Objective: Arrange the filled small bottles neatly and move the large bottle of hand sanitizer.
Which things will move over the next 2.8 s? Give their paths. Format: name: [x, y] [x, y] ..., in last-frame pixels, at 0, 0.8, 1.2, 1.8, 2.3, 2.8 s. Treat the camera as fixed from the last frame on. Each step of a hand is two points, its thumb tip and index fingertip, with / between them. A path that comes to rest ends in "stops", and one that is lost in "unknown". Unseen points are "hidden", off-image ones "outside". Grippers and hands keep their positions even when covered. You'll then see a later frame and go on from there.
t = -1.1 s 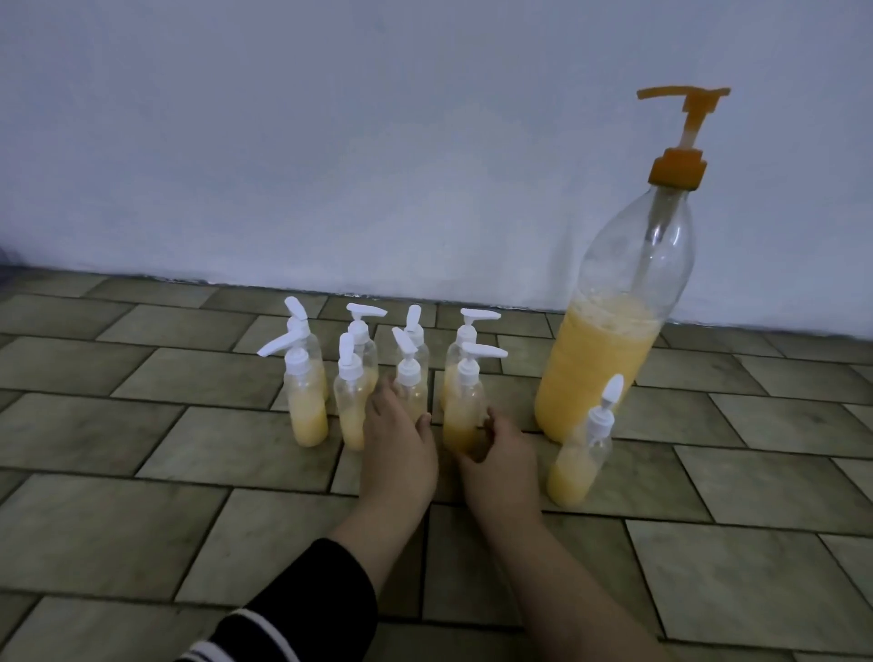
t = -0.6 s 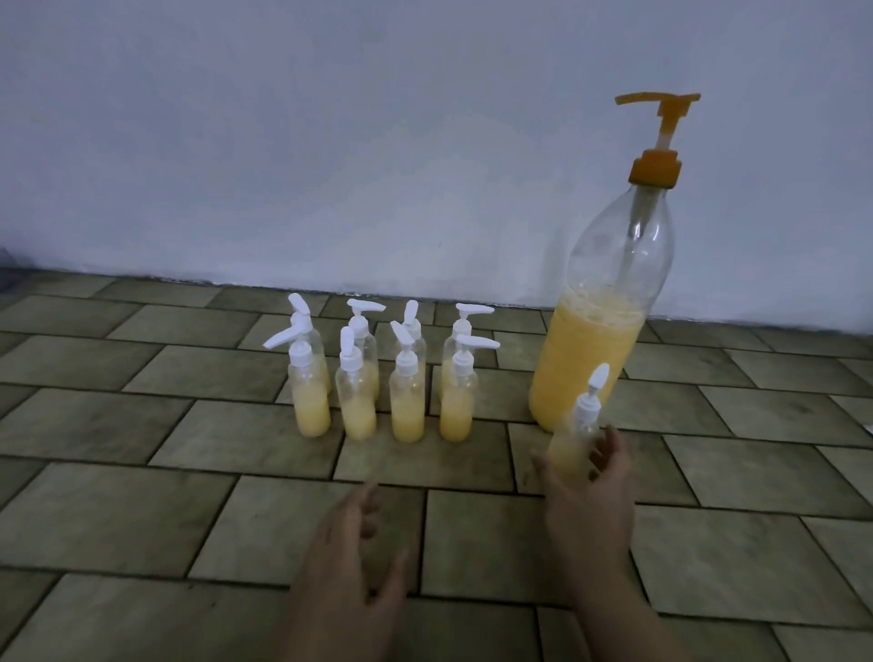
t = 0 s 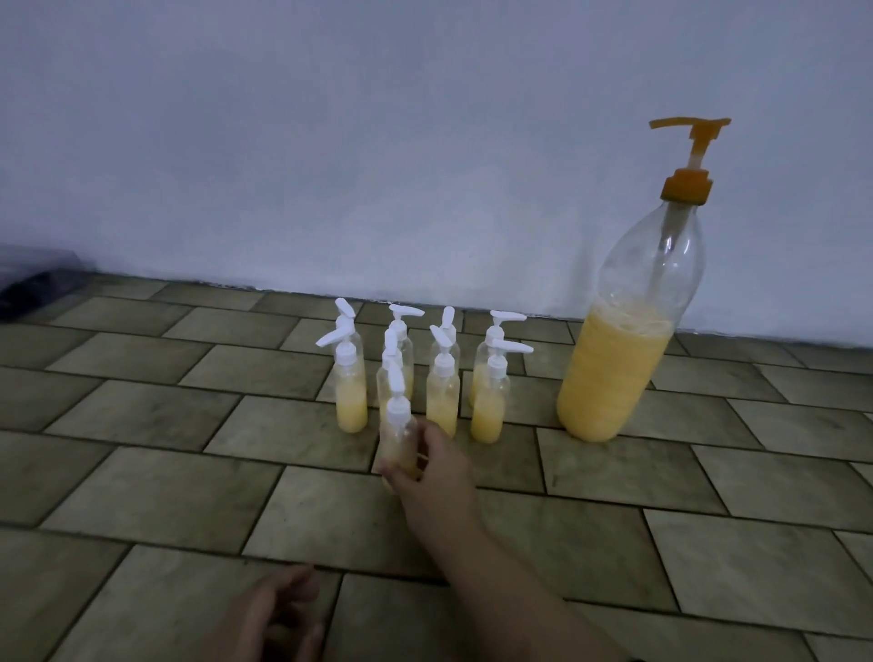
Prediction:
small clear bottle with white pump: [398, 444] [411, 453] [418, 459] stops
large sanitizer bottle with orange pump: [634, 317] [633, 318] [623, 322] [615, 356] [608, 351] [611, 346]
left hand: [315, 642]/[342, 561] [690, 293]/[611, 208] [674, 315]/[619, 252] [662, 355]/[603, 282] [648, 354]/[604, 277] [626, 325]/[591, 277]
right hand: [375, 458]/[398, 417] [574, 393]/[645, 351] [568, 402]/[636, 364] [548, 454]/[615, 410] [546, 456]/[611, 404] [555, 457]/[605, 410]

